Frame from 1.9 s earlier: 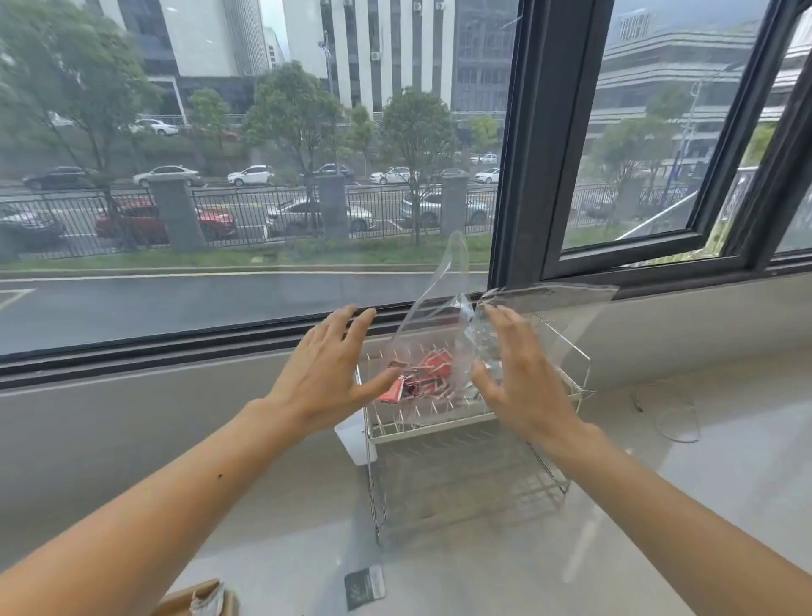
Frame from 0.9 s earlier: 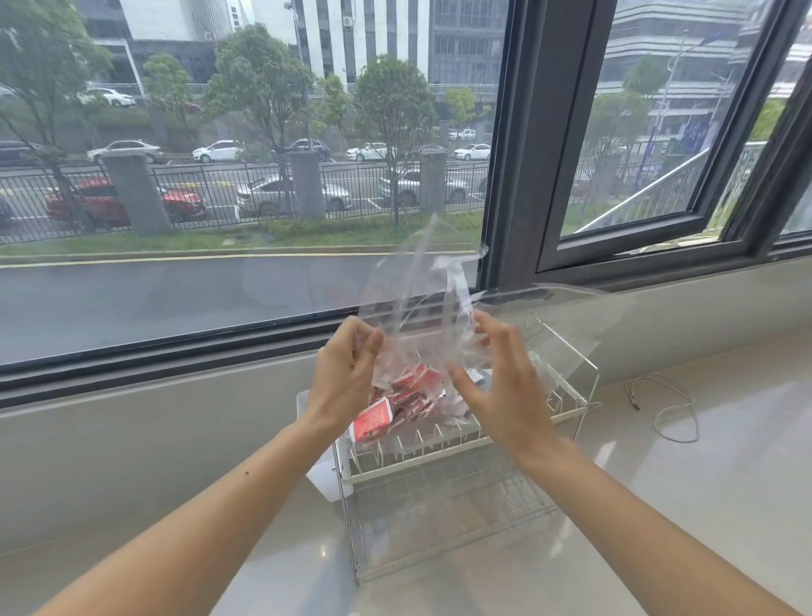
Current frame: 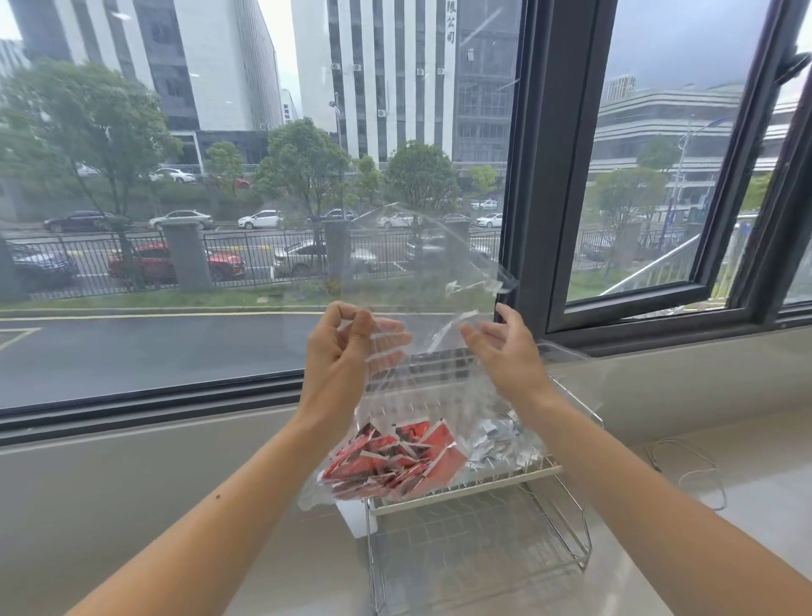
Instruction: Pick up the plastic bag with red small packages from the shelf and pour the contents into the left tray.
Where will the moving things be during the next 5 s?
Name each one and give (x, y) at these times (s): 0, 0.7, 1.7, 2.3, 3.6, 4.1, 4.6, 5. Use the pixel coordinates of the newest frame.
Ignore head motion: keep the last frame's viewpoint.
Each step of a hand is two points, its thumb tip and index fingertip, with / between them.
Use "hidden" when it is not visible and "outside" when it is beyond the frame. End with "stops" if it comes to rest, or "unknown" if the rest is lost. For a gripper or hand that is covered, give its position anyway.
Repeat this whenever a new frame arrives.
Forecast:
clear plastic bag for red packets: (409, 356) (293, 425) outside outside outside outside outside outside
bunch of small red packets: (393, 460) (288, 543) outside outside outside outside outside outside
left hand: (365, 309)/(372, 323) (185, 392)/(195, 407) outside outside outside outside outside outside
right hand: (461, 323)/(487, 306) (392, 372)/(386, 379) outside outside outside outside outside outside

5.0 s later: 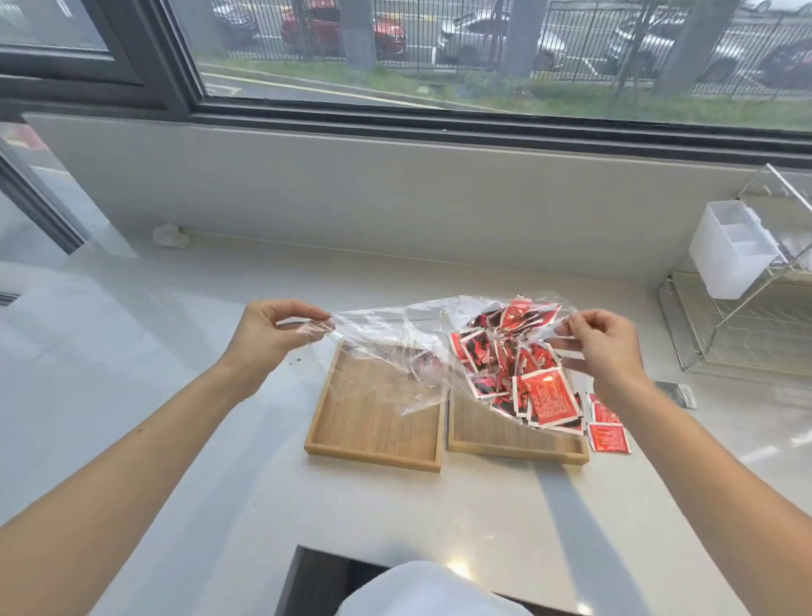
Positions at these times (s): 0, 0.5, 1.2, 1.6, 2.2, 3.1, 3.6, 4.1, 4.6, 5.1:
clear plastic bag for red packets: (444, 352) (449, 338) (449, 326) (448, 330) (447, 328) (451, 312) (456, 313) (448, 324) (435, 307) (406, 322)
bunch of small red packets: (518, 366) (520, 355) (518, 342) (511, 347) (505, 340) (398, 392) (387, 393) stops
left hand: (322, 339)/(329, 322) (339, 340)/(345, 337) (328, 336)/(334, 321) (329, 327)/(326, 317) (324, 337)/(323, 335) (327, 343)/(326, 340) (325, 345)/(324, 341) (315, 355)/(314, 351) (330, 382)/(320, 326) (366, 318)/(365, 314)
right hand: (577, 314)/(568, 321) (576, 298)/(569, 307) (573, 276)/(565, 285) (569, 280)/(560, 288) (562, 270)/(555, 280) (554, 250)/(546, 263) (552, 244)/(544, 255) (539, 245)/(532, 255) (500, 250)/(484, 236) (460, 234)/(439, 231)

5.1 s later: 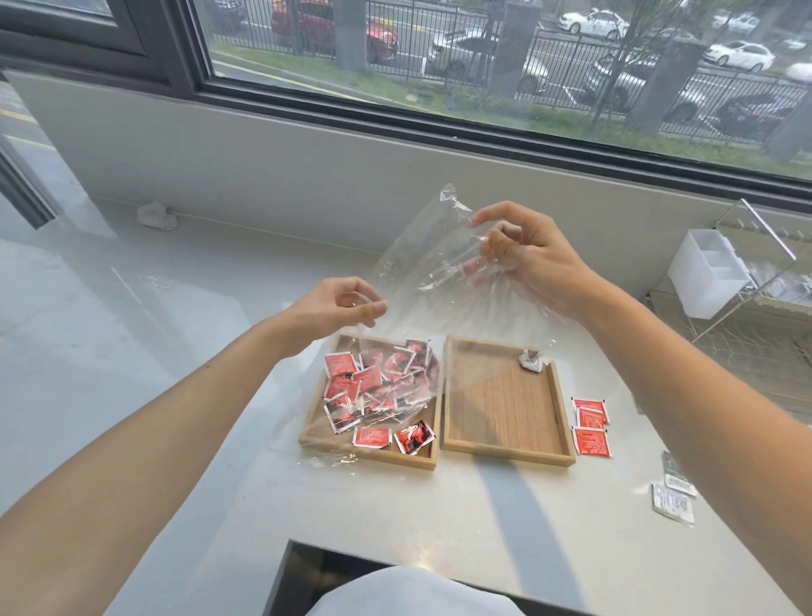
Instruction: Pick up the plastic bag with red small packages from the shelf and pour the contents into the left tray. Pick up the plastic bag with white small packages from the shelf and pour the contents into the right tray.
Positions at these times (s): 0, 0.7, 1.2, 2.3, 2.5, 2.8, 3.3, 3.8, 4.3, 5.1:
clear plastic bag for red packets: (421, 318) (354, 306) (341, 315) (289, 333) (267, 338) (247, 357) stops
left hand: (391, 310)/(381, 307) (301, 280)/(295, 295) (267, 286)/(251, 301) (220, 363)/(207, 351) (195, 363)/(186, 342) (178, 367)/(168, 338) (215, 352)/(214, 325) (228, 386)/(225, 351) (240, 363)/(241, 340) (563, 423)/(558, 378)
right hand: (487, 235)/(468, 231) (391, 312)/(393, 306) (396, 321)/(391, 313) (351, 354)/(363, 325) (320, 364)/(335, 325) (286, 379)/(315, 331) (241, 370)/(264, 323) (231, 419)/(256, 359) (268, 372)/(283, 330) (614, 434)/(634, 390)

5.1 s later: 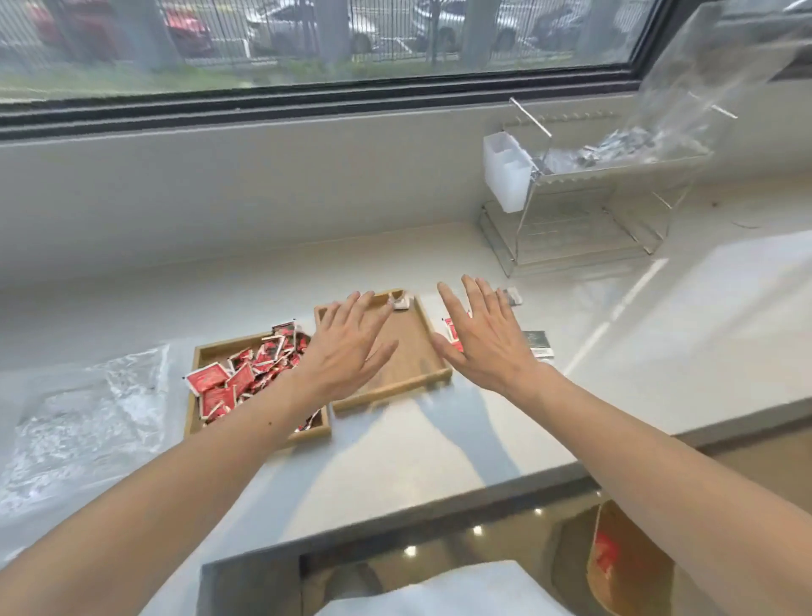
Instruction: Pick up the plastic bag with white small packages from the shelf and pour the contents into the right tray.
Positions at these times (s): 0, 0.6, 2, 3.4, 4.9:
clear plastic bag for white packets: (679, 102) (679, 102) (694, 97) (625, 122) (414, 229)
bunch of small white packets: (615, 147) (615, 147) (641, 145) (582, 228) (428, 309)
left hand: (401, 340)/(395, 304) (592, 280)/(578, 238) (665, 121)/(644, 107) (570, 145)/(563, 133) (355, 160)/(363, 157)
right hand: (443, 331)/(456, 288) (637, 287)/(663, 237) (726, 106)/(735, 86) (668, 99)/(665, 106) (449, 220)/(454, 223)

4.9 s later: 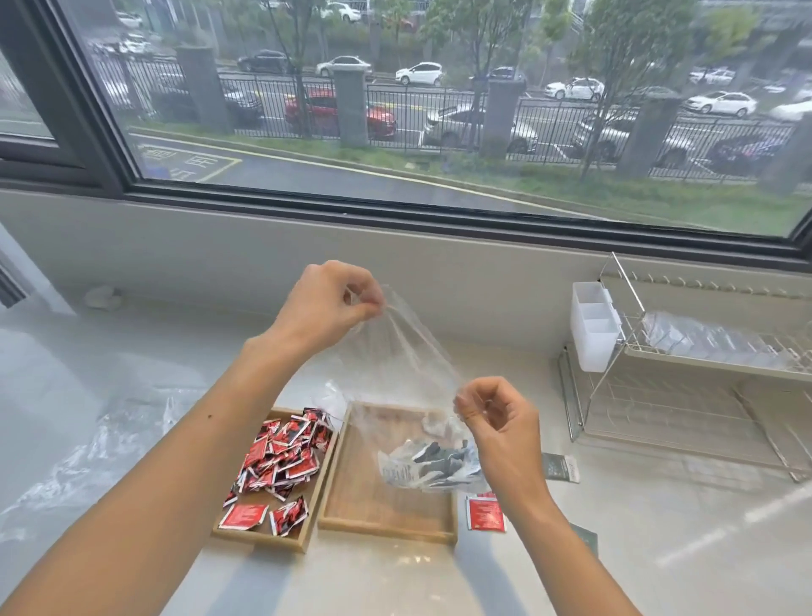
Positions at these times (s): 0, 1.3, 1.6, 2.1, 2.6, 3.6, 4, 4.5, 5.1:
clear plastic bag for white packets: (412, 394) (347, 417) (349, 425) (367, 432) (404, 441) (450, 430) (446, 418) (436, 415) (433, 406)
bunch of small white packets: (431, 465) (350, 474) (352, 486) (436, 467) (484, 462) (473, 461) (454, 447) (432, 445) (416, 439)
left hand: (378, 308)/(381, 310) (360, 308)/(321, 299) (360, 311)/(319, 303) (297, 336)/(288, 332) (290, 384)/(305, 380) (338, 395)/(340, 384) (334, 391)/(335, 377) (326, 387)/(324, 377) (329, 393)/(327, 382)
right hand: (456, 394)/(458, 401) (376, 446)/(370, 461) (370, 471)/(354, 479) (465, 463)/(462, 458) (526, 450)/(523, 450) (558, 427)/(550, 430) (544, 412)/(535, 416) (530, 400)/(520, 404) (520, 386)/(509, 392)

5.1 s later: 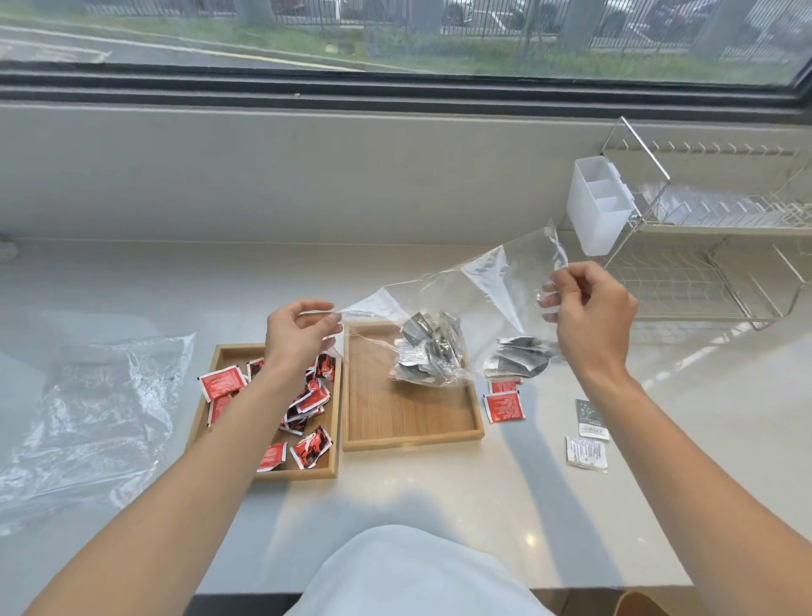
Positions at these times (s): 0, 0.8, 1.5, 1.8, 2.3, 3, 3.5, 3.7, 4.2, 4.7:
clear plastic bag for white packets: (463, 311) (476, 305) (486, 306) (482, 309) (486, 293) (489, 278) (487, 281) (462, 274) (417, 327) (360, 312)
bunch of small white packets: (438, 349) (405, 354) (408, 357) (407, 356) (409, 358) (405, 375) stops
left hand: (337, 316)/(331, 305) (351, 311)/(345, 300) (348, 333)/(342, 322) (349, 336)/(344, 325) (352, 339)/(347, 331) (350, 345)/(346, 335) (343, 341)/(340, 331) (329, 347)/(327, 329) (276, 345)/(260, 324) (332, 266)/(337, 262)
right hand: (560, 275)/(548, 283) (591, 265)/(578, 274) (595, 262)/(583, 269) (596, 270)/(579, 272) (608, 253)/(589, 249) (629, 246)/(603, 238) (622, 238)/(604, 239) (607, 235)/(592, 243) (516, 264)/(505, 257) (404, 246)/(372, 228)

